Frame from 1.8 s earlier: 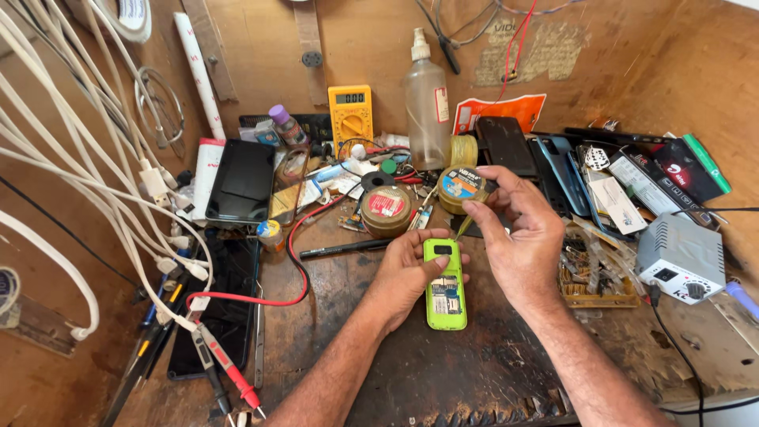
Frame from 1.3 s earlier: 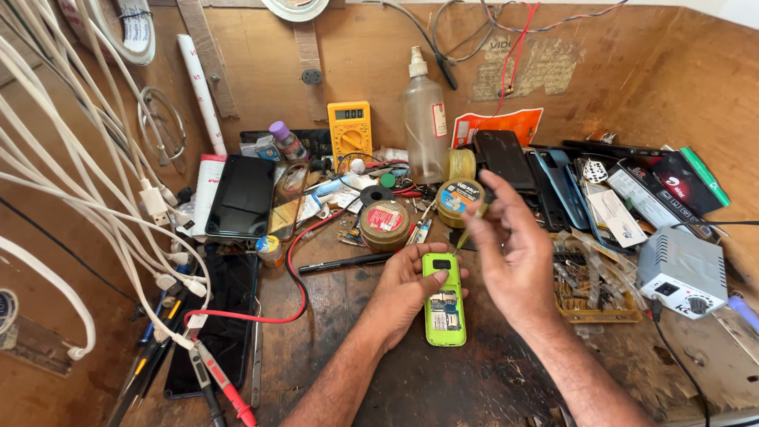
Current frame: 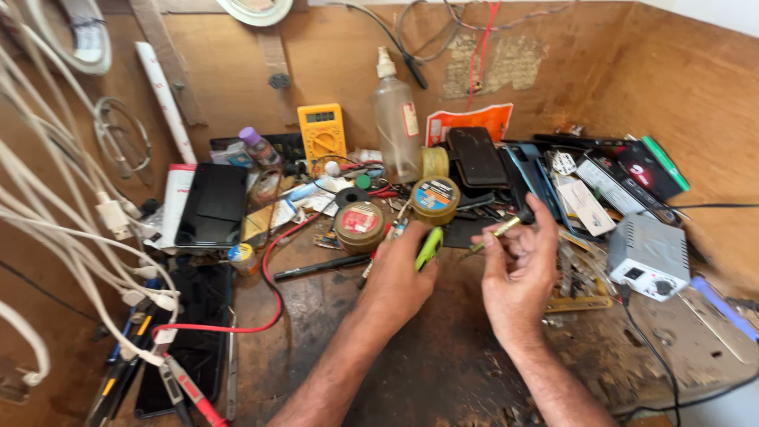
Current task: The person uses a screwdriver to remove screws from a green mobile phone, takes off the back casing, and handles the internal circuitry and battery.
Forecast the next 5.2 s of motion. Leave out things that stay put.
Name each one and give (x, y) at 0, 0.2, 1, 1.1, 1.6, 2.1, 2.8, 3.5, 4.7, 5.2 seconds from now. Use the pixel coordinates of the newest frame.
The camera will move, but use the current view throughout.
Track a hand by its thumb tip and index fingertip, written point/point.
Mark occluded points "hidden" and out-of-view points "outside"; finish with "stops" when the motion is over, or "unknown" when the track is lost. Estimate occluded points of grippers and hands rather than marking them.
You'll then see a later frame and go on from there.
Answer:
green mobile phone: (428, 249) (448, 255) (428, 253) (417, 237) (418, 291) (415, 292) stops
small yellow-green screwdriver: (500, 230) (502, 231) (506, 234) (506, 232) (469, 212) (437, 218) (431, 222) (428, 223) stops
left hand: (432, 259)/(427, 229) (431, 265)/(438, 256) (416, 266)/(432, 244) (429, 251)/(424, 227) (428, 270)/(434, 246) (426, 272)/(435, 249) (426, 275)/(435, 260) (423, 279)/(432, 265) (422, 279)/(427, 272) (422, 274)/(429, 265)
right hand: (487, 234)/(531, 196) (490, 237)/(533, 197) (493, 236)/(533, 198) (494, 237)/(535, 202) (464, 217)/(500, 171) (430, 222)/(452, 180) (419, 233)/(435, 184) (419, 233)/(437, 184) (410, 243)/(434, 195) (412, 239)/(440, 184)

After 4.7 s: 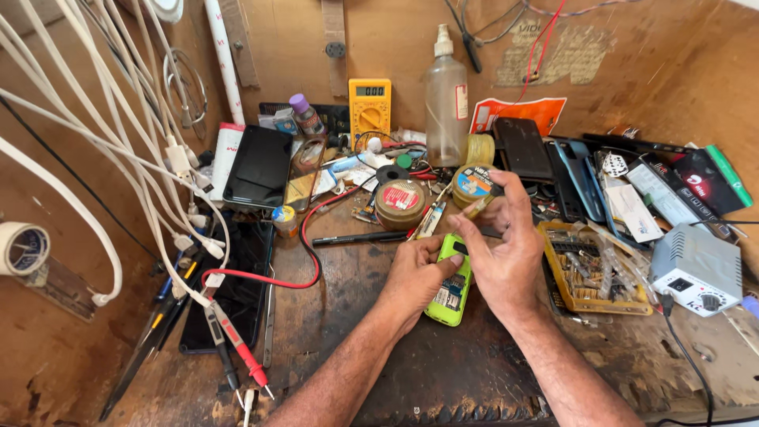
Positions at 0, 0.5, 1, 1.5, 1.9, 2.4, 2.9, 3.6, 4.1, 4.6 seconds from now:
green mobile phone: (451, 281) (453, 277) (453, 281) (455, 280) (455, 279) (455, 278) (455, 279) (455, 276) (456, 274) (439, 244)
small yellow-green screwdriver: (476, 209) (479, 205) (478, 205) (476, 198) (470, 196) (474, 199) (474, 199) (476, 197) (518, 203) (527, 217)
left hand: (462, 260)/(468, 254) (463, 255)/(470, 247) (462, 262)/(465, 241) (463, 260)/(463, 239) (462, 261)/(459, 239) (461, 260)/(460, 238) (461, 260)/(460, 238) (463, 258)/(460, 236) (462, 254)/(460, 237) (473, 232)/(458, 229)
right hand: (459, 221)/(493, 175) (463, 217)/(502, 164) (474, 193)/(496, 157) (482, 197)/(482, 187) (463, 201)/(483, 157) (471, 191)/(485, 153) (478, 199)/(493, 154) (464, 206)/(487, 155) (517, 202)/(566, 160) (529, 214)/(570, 180)

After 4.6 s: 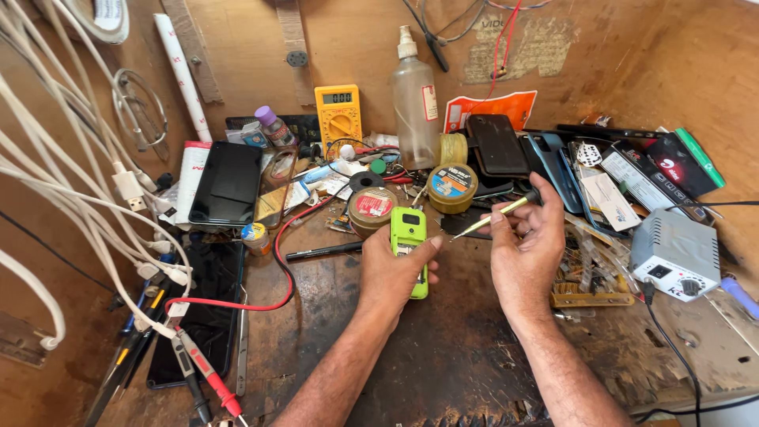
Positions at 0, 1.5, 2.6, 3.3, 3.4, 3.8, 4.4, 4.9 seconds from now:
green mobile phone: (409, 251) (416, 250) (426, 254) stops
small yellow-green screwdriver: (495, 216) (481, 262) (493, 223) (472, 210) (472, 212) (462, 213) stops
left hand: (441, 236)/(427, 234) (390, 218)/(424, 220) (428, 253)/(427, 224) (429, 254)/(417, 211) (430, 253)/(416, 210) (431, 253)/(417, 209) (432, 254)/(422, 211) (434, 254)/(423, 214)
right hand: (496, 213)/(532, 176) (455, 277)/(469, 272) (499, 209)/(490, 205) (467, 208)/(493, 170) (471, 209)/(497, 173) (453, 215)/(477, 176) (462, 216)/(489, 171) (460, 219)/(487, 170)

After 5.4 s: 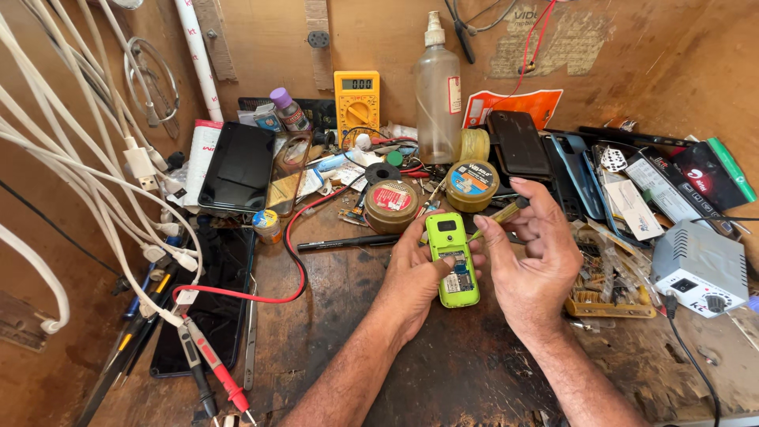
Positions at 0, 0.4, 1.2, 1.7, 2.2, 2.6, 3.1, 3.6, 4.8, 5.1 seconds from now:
right hand: (485, 223)/(514, 182) (492, 225)/(521, 177) (482, 231)/(521, 184) (484, 228)/(521, 182) (476, 228)/(508, 185) (488, 228)/(522, 180) (484, 228)/(521, 173) (498, 205)/(518, 168) (505, 210)/(516, 167) (504, 211)/(509, 191)

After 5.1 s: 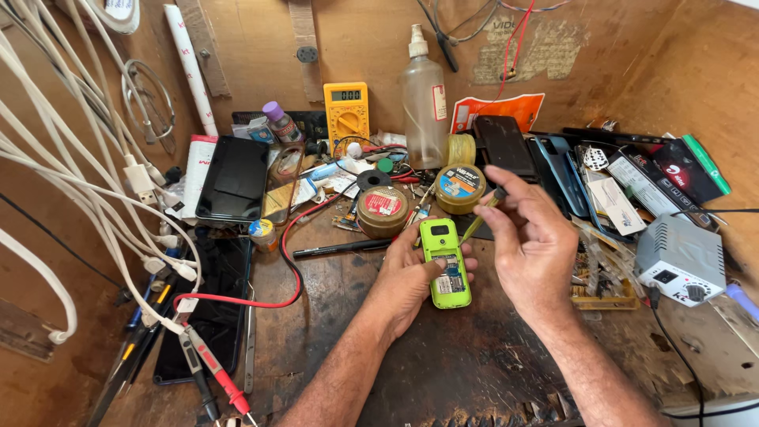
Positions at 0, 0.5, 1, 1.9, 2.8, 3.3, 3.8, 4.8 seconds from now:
green mobile phone: (445, 263) (445, 264) (446, 264) (440, 254) (481, 242) (425, 227) (433, 239) (453, 259)
small yellow-green screwdriver: (482, 216) (482, 212) (483, 214) (536, 222) (546, 221) (532, 214) (491, 231) (495, 206)
left hand: (447, 263)/(442, 220) (449, 262)/(444, 220) (449, 261)/(444, 220) (448, 247)/(446, 224) (454, 251)/(472, 230) (433, 220)/(425, 203) (425, 229)/(441, 212) (454, 272)/(468, 239)
right hand: (486, 208)/(489, 189) (471, 219)/(491, 169) (485, 211)/(496, 167) (533, 225)/(576, 182) (539, 222)/(589, 186) (526, 225)/(561, 189) (469, 241)/(489, 216) (485, 210)/(529, 166)

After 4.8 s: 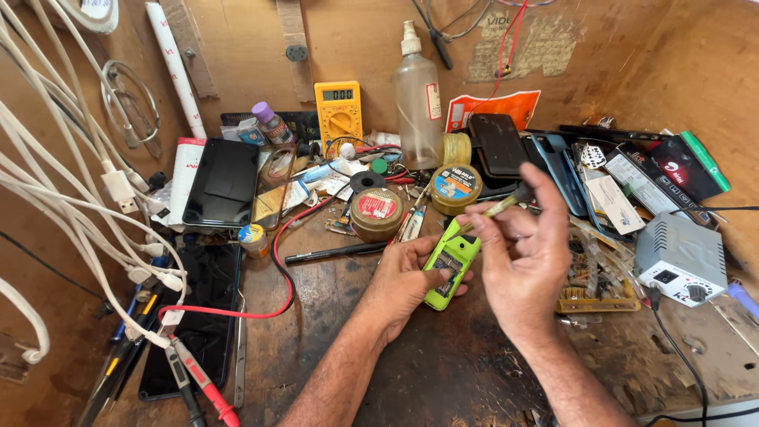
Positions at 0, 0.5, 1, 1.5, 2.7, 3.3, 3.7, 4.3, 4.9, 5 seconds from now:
small yellow-green screwdriver: (492, 212) (469, 221) (470, 225) (475, 222) (481, 217) (475, 220) stops
left hand: (450, 279)/(465, 244) (450, 279)/(466, 247) (450, 281)/(463, 251) (449, 284)/(462, 257) (449, 285)/(464, 260) (452, 281)/(465, 254) stops
right hand: (481, 216)/(527, 170) (455, 232)/(485, 188) (461, 236)/(484, 189) (456, 228)/(484, 186) (464, 222)/(492, 186) (472, 233)/(490, 187) (466, 234)/(483, 191) (478, 224)/(488, 182) (484, 216)/(486, 179) (480, 216)/(491, 173)

